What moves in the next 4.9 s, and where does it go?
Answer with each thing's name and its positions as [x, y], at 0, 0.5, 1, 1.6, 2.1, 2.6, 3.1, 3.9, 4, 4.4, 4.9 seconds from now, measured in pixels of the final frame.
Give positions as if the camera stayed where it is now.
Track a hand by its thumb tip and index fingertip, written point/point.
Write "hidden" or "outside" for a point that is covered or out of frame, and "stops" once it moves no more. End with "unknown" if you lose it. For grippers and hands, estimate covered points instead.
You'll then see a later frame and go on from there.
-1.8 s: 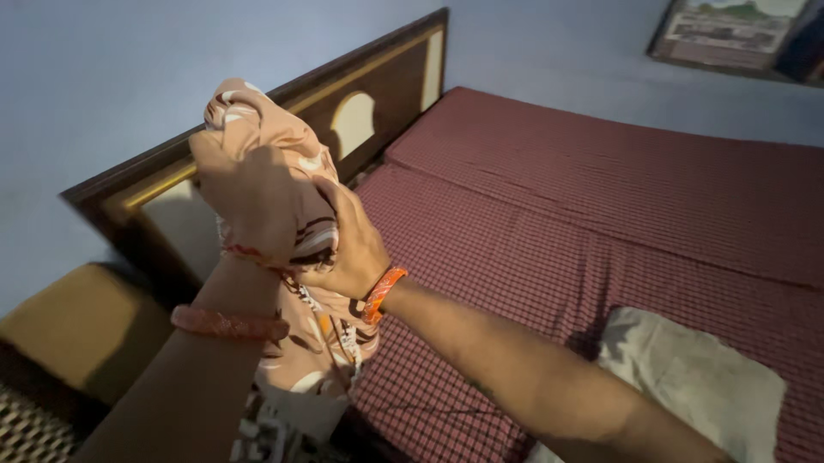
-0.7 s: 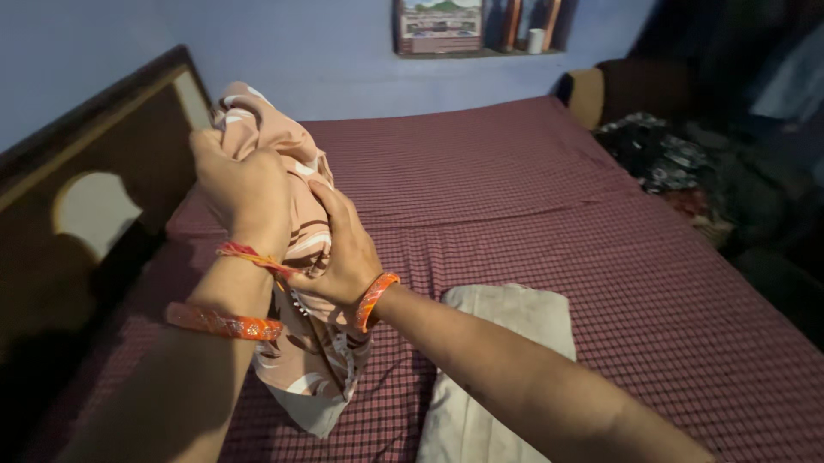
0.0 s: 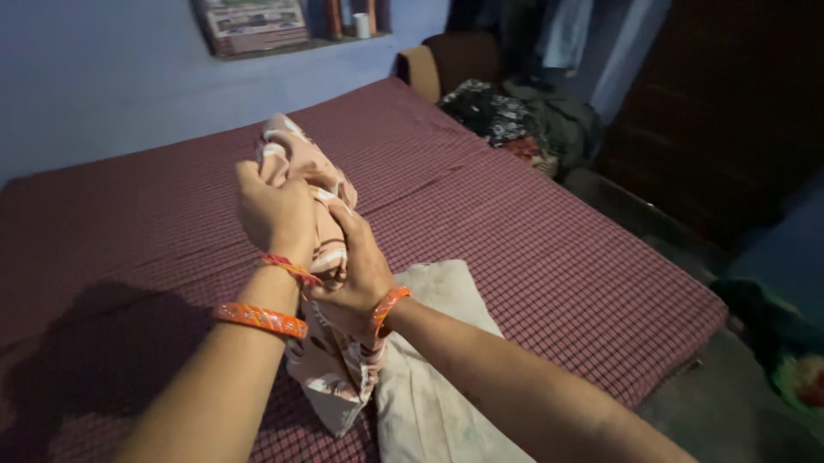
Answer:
peach leaf-print pillowcase: [324, 238] [417, 251] [483, 278] [514, 309] [511, 308] [514, 318] [506, 315] [468, 297] [470, 295] [496, 304] [500, 297]
off-white pillow: [335, 409] [352, 357] [369, 335] [388, 332] [382, 327] [389, 339] [389, 343] [363, 299] [364, 295] hidden hidden
left hand: [295, 175]/[273, 173] [409, 216]/[391, 202] [481, 265]/[475, 242] [495, 288]/[490, 269] [490, 287]/[486, 266] [493, 291]/[489, 273] [482, 325]/[483, 306] [454, 335]/[468, 308] [455, 332]/[472, 303] [469, 351]/[485, 318] [471, 348]/[483, 319]
right hand: [306, 290]/[334, 203] [390, 306]/[429, 232] [477, 321]/[512, 263] [490, 339]/[505, 290] [478, 332]/[491, 283] [492, 338]/[502, 287] [486, 343]/[499, 298] [453, 351]/[474, 315] [449, 345]/[473, 313] [459, 359]/[488, 333] [458, 359]/[487, 334]

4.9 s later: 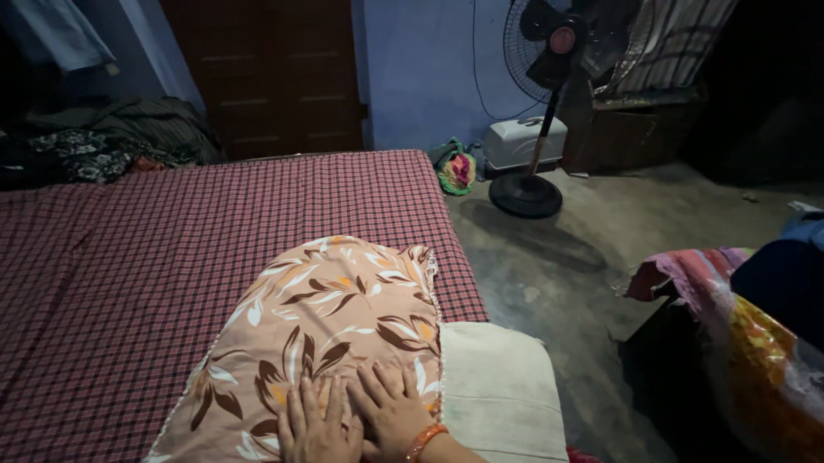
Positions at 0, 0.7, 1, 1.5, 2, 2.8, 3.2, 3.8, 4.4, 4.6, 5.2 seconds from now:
peach leaf-print pillowcase: [324, 337] [317, 335] [314, 332] [314, 332] [313, 331] [309, 330] [309, 327] [312, 325] [311, 330] [312, 332] [301, 333]
left hand: [356, 414]/[336, 376] [349, 411]/[326, 377] [341, 405]/[321, 373] stops
right hand: [357, 441]/[353, 382] [354, 423]/[346, 382] [351, 417]/[342, 382] [349, 417]/[340, 385] [349, 415]/[340, 384] [345, 413]/[336, 382] [344, 409]/[335, 379] [346, 412]/[336, 380] [343, 430]/[339, 383] [344, 431]/[341, 382] [328, 461]/[333, 379]

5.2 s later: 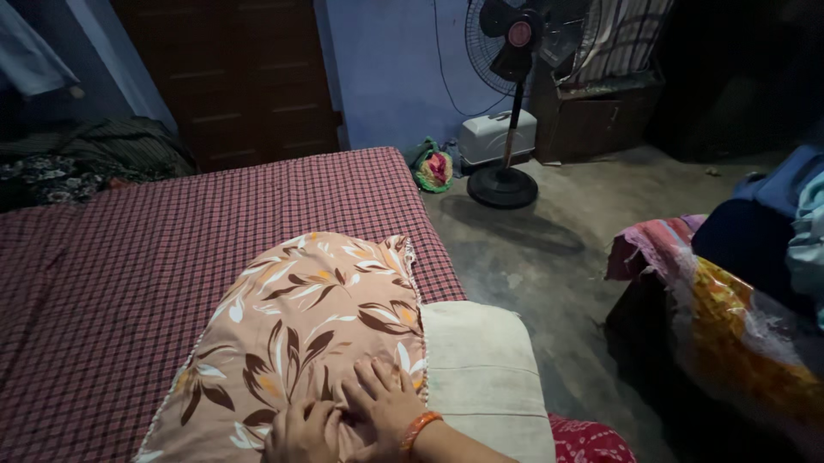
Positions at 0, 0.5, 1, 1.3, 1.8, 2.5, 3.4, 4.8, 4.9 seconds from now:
peach leaf-print pillowcase: [309, 334] [304, 336] [295, 330] stops
off-white pillow: hidden outside outside [271, 460] [278, 460] outside [315, 444] [306, 427] [304, 425]
left hand: [339, 416]/[330, 401] [341, 403]/[334, 394] [356, 427]/[343, 412] [375, 439]/[350, 389] [358, 438]/[355, 417] [355, 458]/[358, 437] outside [343, 380]/[333, 371] [345, 386]/[331, 372]
right hand: [353, 461]/[348, 378] [359, 398]/[345, 373] [356, 385]/[352, 369] [357, 382]/[350, 352] [356, 356]/[367, 335] [357, 369]/[374, 351] [373, 357]/[388, 347] [357, 392]/[403, 348] [362, 388]/[400, 350]

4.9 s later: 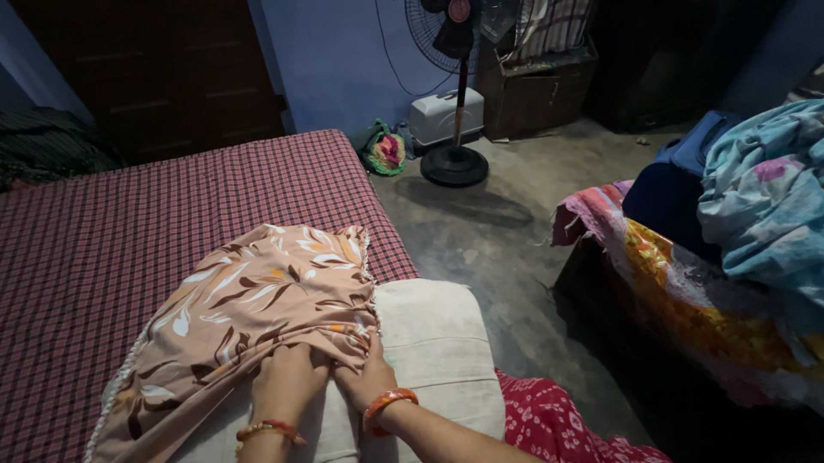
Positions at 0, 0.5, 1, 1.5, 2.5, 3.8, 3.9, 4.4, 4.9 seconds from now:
peach leaf-print pillowcase: [261, 313] [267, 312] [280, 307] [284, 303] [311, 301] [312, 302] [316, 300] [315, 305] [339, 315]
off-white pillow: [277, 405] [254, 417] [254, 417] [254, 417] [254, 417] [248, 440] [250, 445] [241, 446] [216, 449]
left hand: [320, 367]/[306, 355] [278, 367]/[260, 366] [192, 401]/[190, 393] [169, 427]/[126, 428] [196, 369]/[162, 349] [231, 386]/[203, 384] [236, 382]/[210, 376] [227, 385]/[238, 396] [229, 414]/[250, 414]
right hand: [338, 368]/[374, 328] [342, 364]/[353, 318] [311, 394]/[290, 355] [284, 394]/[254, 368] [269, 435]/[237, 384] [259, 407]/[243, 368] [248, 392]/[238, 362] [233, 377]/[216, 341] [228, 394]/[235, 370]

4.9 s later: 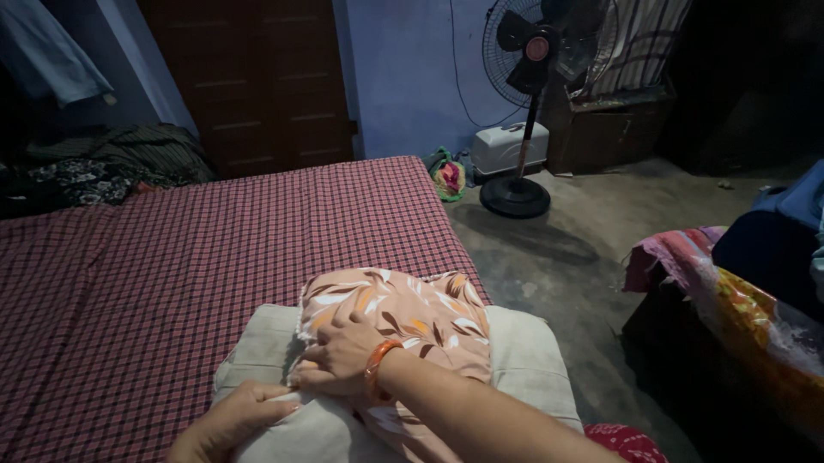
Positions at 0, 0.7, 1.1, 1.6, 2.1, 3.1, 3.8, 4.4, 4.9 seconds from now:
peach leaf-print pillowcase: [402, 327] [412, 328] [411, 335] [413, 337] [422, 328] [435, 323] [431, 327] [441, 329] [463, 364]
off-white pillow: [324, 424] [341, 420] [340, 422] [340, 421] [345, 410] [360, 403] [361, 407] [368, 396] [345, 381]
left hand: [296, 407]/[312, 411] [306, 405]/[306, 398] [325, 375]/[334, 358] [329, 396]/[325, 351] [332, 412]/[330, 366] [327, 441]/[333, 422] [354, 377]/[333, 357] [342, 414]/[343, 372] [280, 439]/[283, 398]
right hand: [301, 387]/[304, 366] [336, 353]/[339, 335] [337, 357]/[343, 357] [329, 353]/[322, 338] [344, 329]/[345, 324] [377, 301]/[377, 297] [329, 339]/[345, 314] [366, 311]/[360, 307] [420, 293]/[423, 288]

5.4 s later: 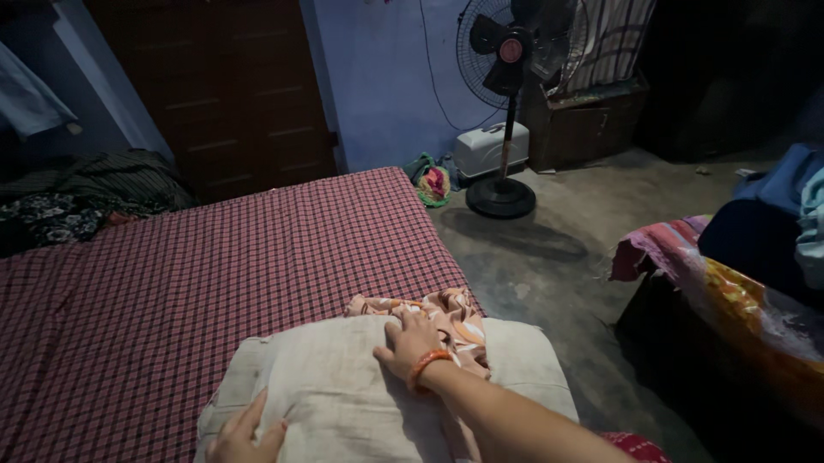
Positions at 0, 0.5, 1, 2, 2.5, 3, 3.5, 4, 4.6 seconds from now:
peach leaf-print pillowcase: [448, 329] [453, 309] [453, 309] [453, 309] [450, 303] [444, 305] [438, 308] [438, 313] [437, 305]
off-white pillow: [350, 396] [365, 356] [365, 356] [365, 356] [358, 334] [364, 337] [354, 350] [334, 371] [353, 359]
left hand: [279, 426]/[262, 392] [359, 389]/[333, 363] [394, 369]/[381, 335] [432, 410]/[406, 350] [412, 391]/[405, 359] [436, 403]/[408, 356] [410, 386]/[406, 361] [373, 422]/[378, 400] [408, 372]/[394, 344]
right hand: [375, 352]/[390, 329] [383, 368]/[389, 327] [401, 368]/[392, 328] [420, 387]/[417, 346] [422, 393]/[424, 341] [421, 399]/[421, 343] [418, 405]/[418, 330] [429, 404]/[418, 332] [426, 377]/[406, 320]

